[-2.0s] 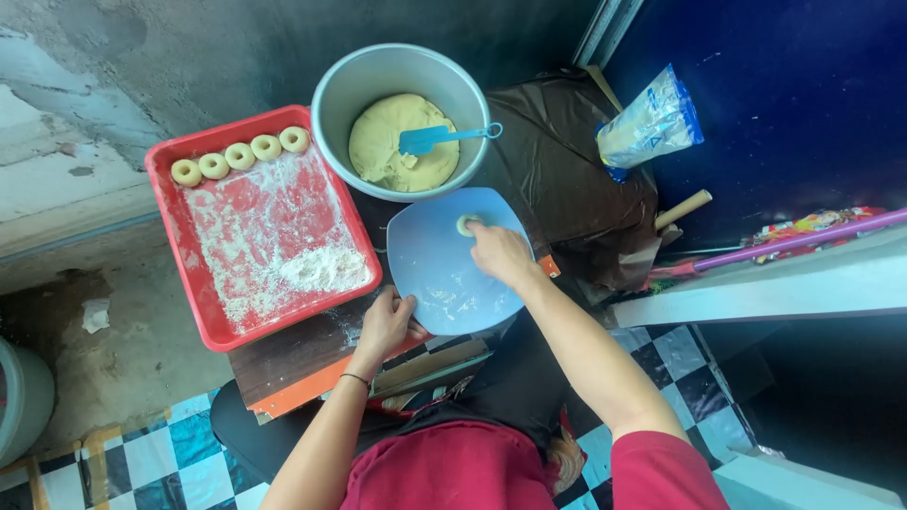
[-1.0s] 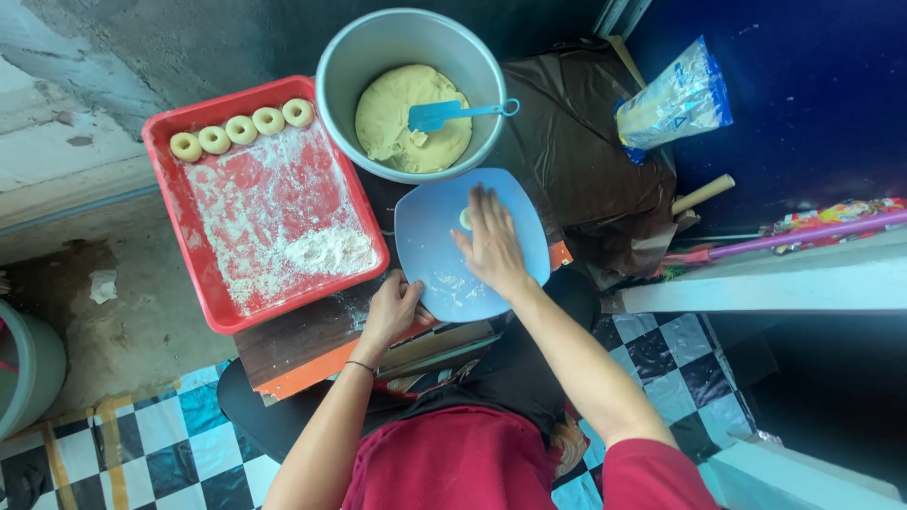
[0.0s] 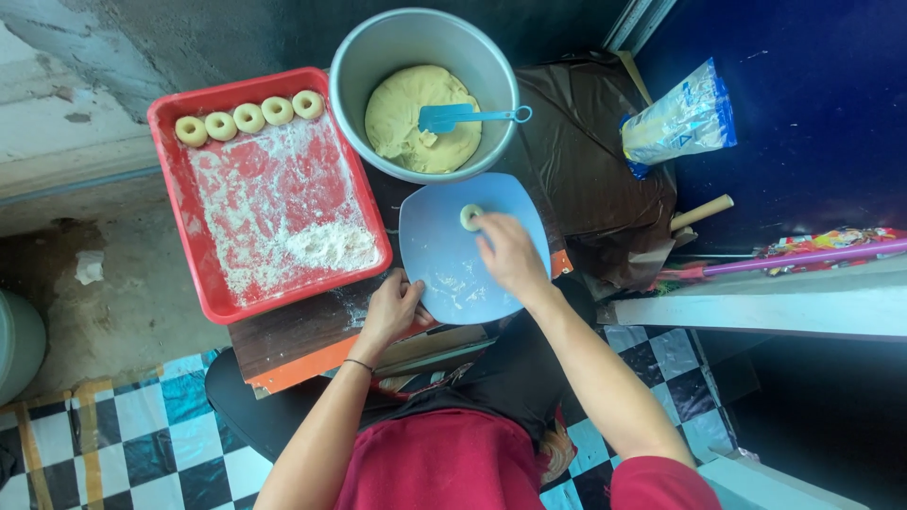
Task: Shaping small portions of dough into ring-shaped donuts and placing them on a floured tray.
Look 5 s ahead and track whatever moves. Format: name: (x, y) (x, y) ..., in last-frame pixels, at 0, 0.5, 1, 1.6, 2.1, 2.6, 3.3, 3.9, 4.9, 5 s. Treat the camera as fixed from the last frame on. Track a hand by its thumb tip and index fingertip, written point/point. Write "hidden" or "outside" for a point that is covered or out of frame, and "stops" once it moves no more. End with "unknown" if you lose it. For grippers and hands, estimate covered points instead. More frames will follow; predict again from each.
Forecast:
small dough ring: (472, 217) (468, 217) (472, 224) (477, 231) (477, 231) (477, 231) (478, 233) (475, 238) (473, 269) (467, 276)
left hand: (421, 286)/(421, 290) (421, 286)/(422, 289) (419, 286)/(421, 289) (421, 289)/(419, 294) (419, 287)/(419, 290) (421, 288)/(418, 292) (420, 289)/(419, 293) (421, 288)/(418, 290) (440, 293)/(427, 280) (463, 284)/(453, 261)
right hand: (478, 237)/(471, 221) (457, 238)/(464, 207) (466, 235)/(474, 227) (486, 225)/(490, 197) (491, 236)/(486, 221) (486, 245)/(477, 233) (500, 252)/(487, 242) (489, 247)/(476, 238) (486, 253)/(475, 266) (482, 260)/(465, 272)

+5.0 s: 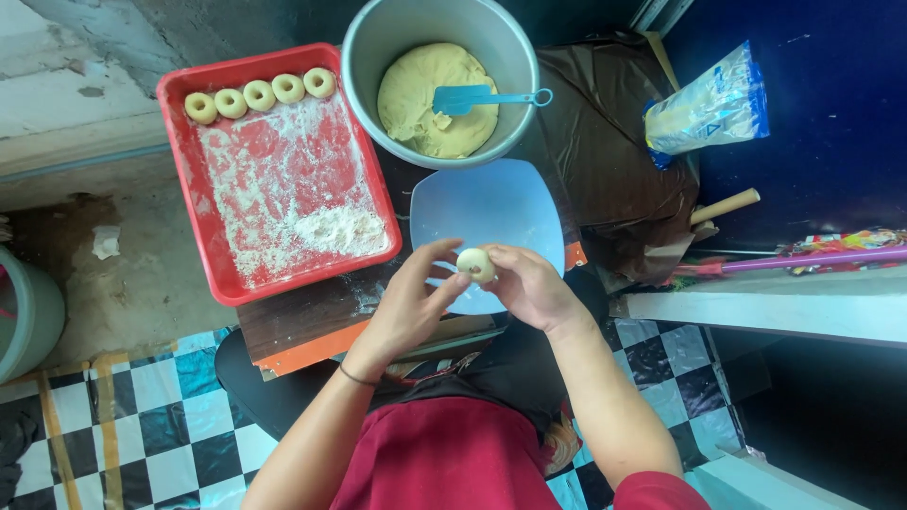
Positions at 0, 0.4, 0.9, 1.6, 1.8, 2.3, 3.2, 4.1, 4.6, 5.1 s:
small dough ring: (475, 265) (477, 278) (476, 280) (478, 284) (476, 288) (477, 285) (479, 284) (475, 290) stops
left hand: (471, 273)/(462, 249) (455, 267)/(479, 275) (460, 276)/(478, 290) (452, 270)/(476, 291) (449, 268)/(475, 294) (454, 272)/(475, 296) (451, 268)/(476, 292) (442, 277)/(474, 303) (443, 270)/(478, 302) (453, 280)/(477, 306)
right hand: (491, 249)/(473, 261) (482, 282)/(483, 259) (486, 280)/(481, 255) (489, 286)/(481, 260) (487, 286)/(478, 268) (490, 288)/(478, 261) (497, 287)/(493, 259) (490, 292)/(485, 268) stops

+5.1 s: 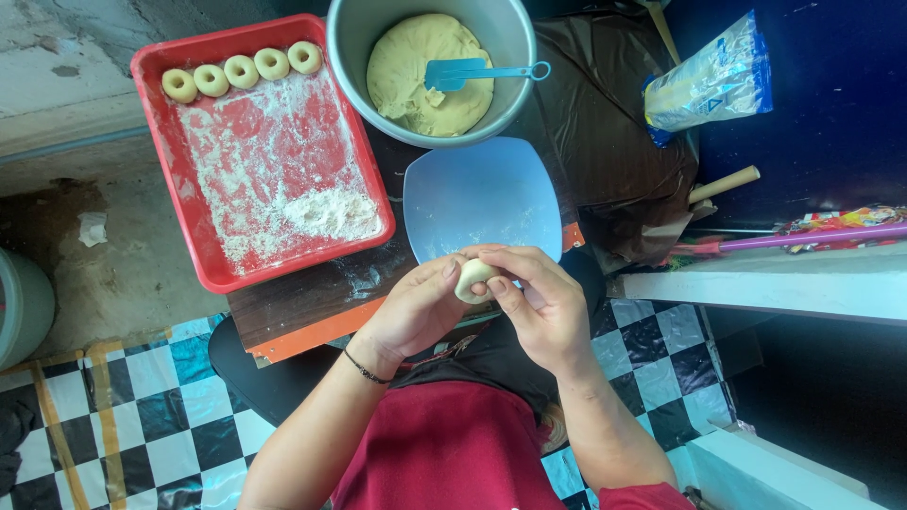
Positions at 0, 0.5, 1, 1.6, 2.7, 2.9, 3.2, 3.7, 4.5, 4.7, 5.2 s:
small dough ring: (476, 280) (473, 276) (481, 188) (483, 188) (486, 197) (484, 195) (485, 196) (486, 198) (484, 201) (494, 181) (473, 202)
left hand: (451, 266)/(475, 293) (448, 259)/(474, 288) (425, 266)/(424, 259) stops
right hand: (489, 276)/(478, 252) (482, 276)/(477, 252) (478, 208)/(470, 200) (493, 216)/(483, 198) (472, 210)/(488, 168) (468, 206)/(487, 164) (468, 224)/(482, 184) (472, 214)/(485, 173) (483, 202)/(491, 191) (490, 188)/(490, 178) (465, 215)/(479, 173)

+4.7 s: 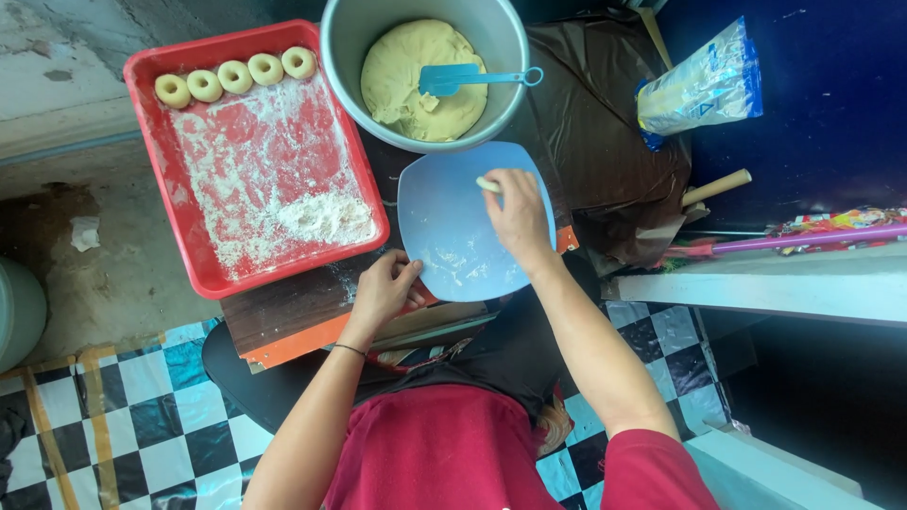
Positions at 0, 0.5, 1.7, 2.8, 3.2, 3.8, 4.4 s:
small dough ring: (489, 184) (468, 206) (471, 205) (489, 198) (484, 188) (466, 194) (466, 199)
right hand: (485, 191)/(485, 181) (461, 219)/(474, 177) (466, 221)/(473, 208) (477, 214)/(490, 200) (473, 210)/(485, 195) (460, 216)/(469, 199) (451, 229)/(462, 189)

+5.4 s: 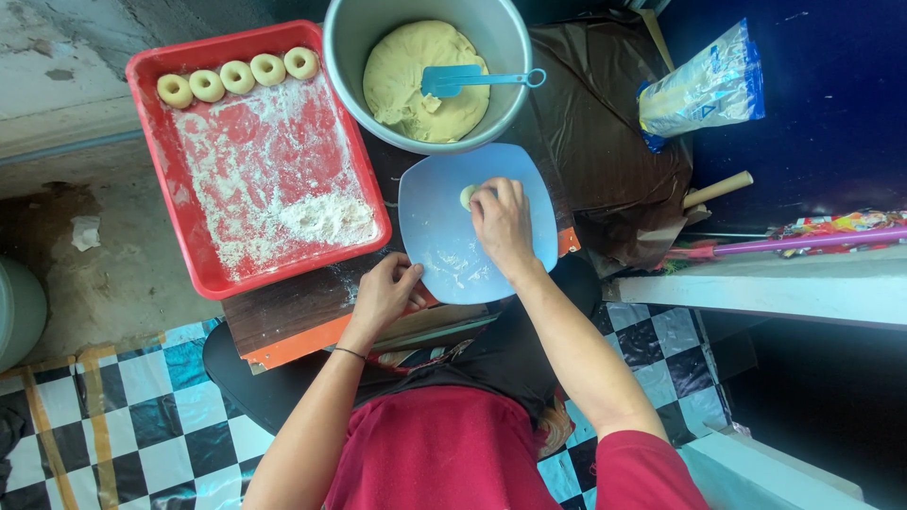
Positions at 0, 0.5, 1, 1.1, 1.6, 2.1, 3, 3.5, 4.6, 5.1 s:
small dough ring: (472, 198) (472, 199) (475, 198) (475, 198) (474, 199) (475, 210) (465, 279) (465, 280) (457, 288) (463, 281)
left hand: (420, 271)/(418, 272) (420, 270)/(417, 271) (421, 270)/(419, 271) (421, 270)/(417, 271) (422, 270)/(418, 271) (417, 268)/(415, 267) (444, 274)/(455, 241) (440, 282)/(452, 244) (431, 268)/(457, 248) (434, 272)/(451, 259)
right hand: (472, 204)/(474, 206) (472, 199)/(471, 202) (485, 222)/(472, 208) (487, 221)/(472, 198) (474, 213)/(478, 200) (472, 221)/(480, 212) (476, 267)/(467, 248) (475, 277)/(473, 250) (473, 282)/(459, 262) (475, 285)/(469, 260)

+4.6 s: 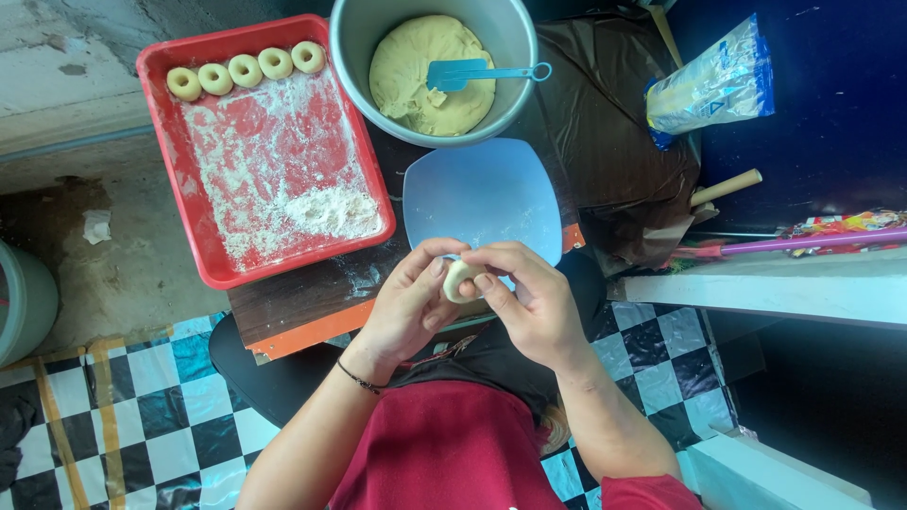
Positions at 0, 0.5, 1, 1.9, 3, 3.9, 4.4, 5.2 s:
small dough ring: (463, 282) (469, 275) (470, 273) (474, 271) (472, 276) (474, 269) (440, 269) hidden
left hand: (437, 262)/(463, 242) (440, 266)/(457, 253) (442, 264)/(460, 254) (443, 268)/(456, 252) (436, 269)/(458, 245) (433, 259)/(460, 242) (418, 228)/(461, 237) (434, 234)/(463, 261)
right hand: (479, 275)/(465, 256) (481, 279)/(475, 254) (477, 280)/(477, 253) (476, 279)/(475, 254) (485, 281)/(490, 248) (478, 280)/(485, 255) (438, 294)/(430, 269) (450, 308)/(429, 288)

